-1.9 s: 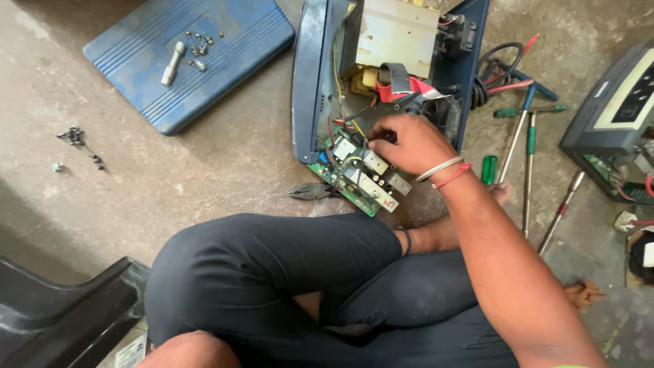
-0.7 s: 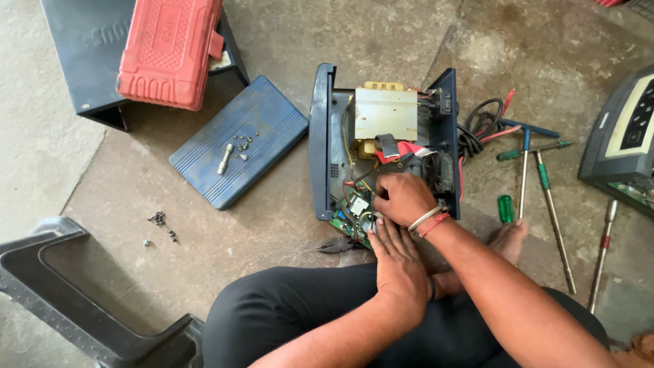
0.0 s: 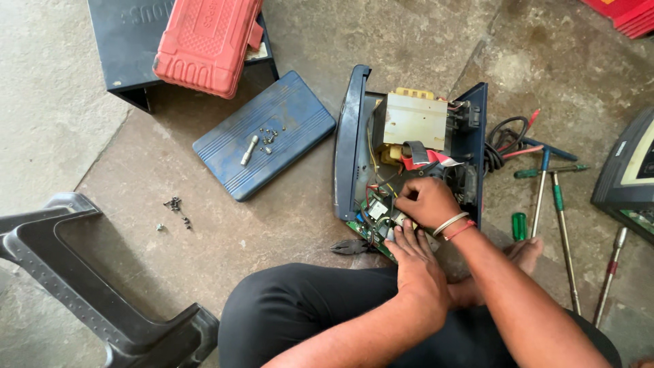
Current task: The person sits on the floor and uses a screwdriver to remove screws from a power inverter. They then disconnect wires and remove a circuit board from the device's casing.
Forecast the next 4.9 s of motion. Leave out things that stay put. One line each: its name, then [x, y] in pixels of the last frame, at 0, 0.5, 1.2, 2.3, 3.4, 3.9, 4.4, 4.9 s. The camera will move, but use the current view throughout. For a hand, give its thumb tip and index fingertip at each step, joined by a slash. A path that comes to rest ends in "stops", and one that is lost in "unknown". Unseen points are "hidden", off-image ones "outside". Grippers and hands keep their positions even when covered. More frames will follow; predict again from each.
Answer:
green circuit board with heat sinks: [386, 223] [383, 226] [384, 227] [386, 226] [392, 222] [410, 243] [412, 245] [413, 240]
left hand: [430, 271]/[416, 230] [430, 267]/[417, 231] [433, 268]/[419, 235] [429, 261]/[420, 225] [427, 267]/[417, 236] [388, 221]/[377, 217] [391, 226]/[382, 222] [387, 191]/[369, 201]
right hand: [398, 201]/[404, 201] [394, 206]/[402, 203] [398, 203]/[405, 201] [399, 195]/[405, 191] [435, 183]/[424, 175] [394, 214]/[391, 207] [396, 209]/[391, 203] [427, 188]/[423, 182]

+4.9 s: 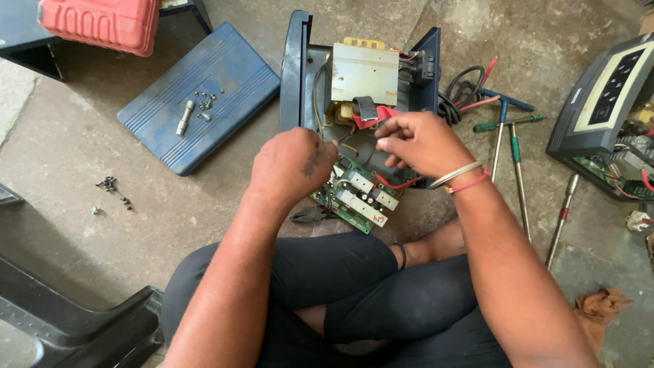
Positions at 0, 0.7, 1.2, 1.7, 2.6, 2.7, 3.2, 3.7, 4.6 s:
green circuit board with heat sinks: [355, 194] [355, 194] [355, 194] [355, 194] [355, 194] [355, 194] [355, 194] [355, 194] [392, 205]
left hand: [336, 151]/[319, 164] [372, 185]/[373, 173] [352, 168]/[372, 138] [337, 162]/[355, 118] [332, 158]/[348, 120] [332, 157]/[347, 119] [331, 156]/[343, 119] [347, 148]/[348, 112] [354, 188]/[358, 145]
right hand: [380, 145]/[377, 139] [388, 148]/[384, 142] [385, 162]/[382, 156] [368, 166]/[360, 161] [376, 169]/[366, 164] [377, 171]/[365, 165] [376, 163]/[364, 157] [431, 166]/[419, 151] [412, 214]/[395, 201]

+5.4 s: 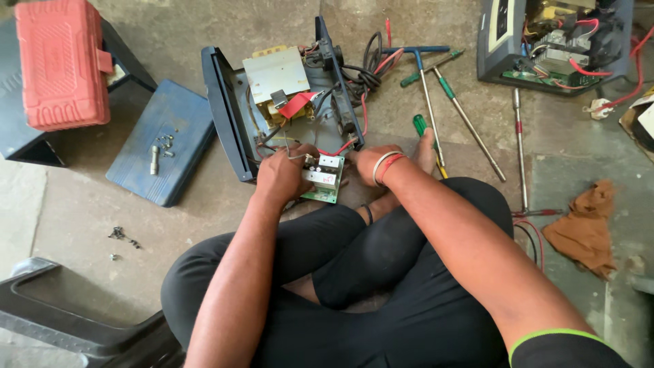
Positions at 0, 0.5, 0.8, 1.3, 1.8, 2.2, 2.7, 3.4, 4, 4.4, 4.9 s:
green circuit board with heat sinks: [319, 177] [320, 172] [325, 174] [326, 174] [308, 176] [301, 175] [312, 178] [305, 176] [313, 181] [302, 180] [292, 173]
left hand: [311, 185]/[313, 157] [311, 183]/[310, 153] [312, 182]/[309, 152] [305, 177]/[311, 150] [319, 229]/[315, 219] [242, 170]/[245, 163] [256, 178]/[261, 169] [247, 164]/[250, 151] [285, 196]/[284, 193] [269, 198]/[272, 199] [269, 190]/[268, 192]
right hand: [368, 173]/[350, 159] [362, 181]/[357, 173] [365, 176]/[359, 170] [361, 188]/[347, 181] [328, 172]/[322, 162] [306, 196]/[303, 189] [324, 164]/[320, 161] [344, 120]/[340, 107] [305, 190]/[297, 167] [312, 190]/[300, 167] [314, 177]/[297, 164]

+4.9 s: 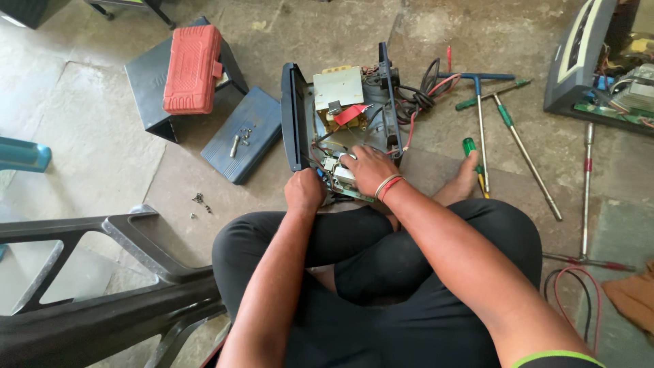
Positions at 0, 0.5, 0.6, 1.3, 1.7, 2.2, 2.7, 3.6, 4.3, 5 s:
left hand: [317, 180]/[317, 183] [321, 176]/[320, 178] [324, 177]/[321, 178] [318, 190]/[311, 186] [313, 189]/[311, 186] [314, 190]/[311, 186] [329, 185]/[324, 182] [305, 181]/[298, 183] [331, 182]/[325, 180] [334, 182]/[327, 179]

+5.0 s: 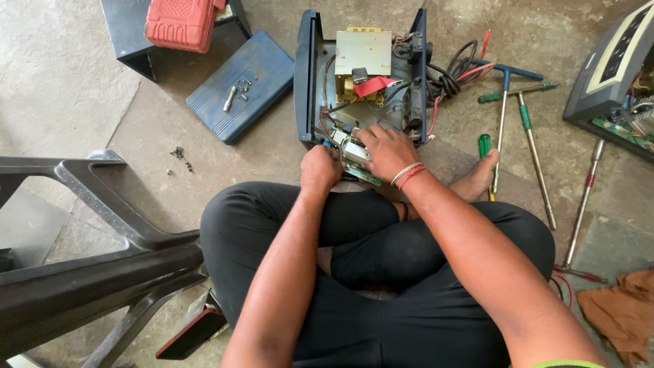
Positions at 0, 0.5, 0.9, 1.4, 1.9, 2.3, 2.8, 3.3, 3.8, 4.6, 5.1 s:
left hand: [344, 164]/[337, 160] [344, 162]/[338, 158] [345, 158]/[338, 155] [344, 157]/[338, 152] [341, 144]/[335, 143] [342, 144]/[338, 142] [334, 153]/[350, 136] [329, 127]/[329, 129] [328, 132]/[326, 135] [327, 132]/[326, 136] [331, 132]/[326, 129]

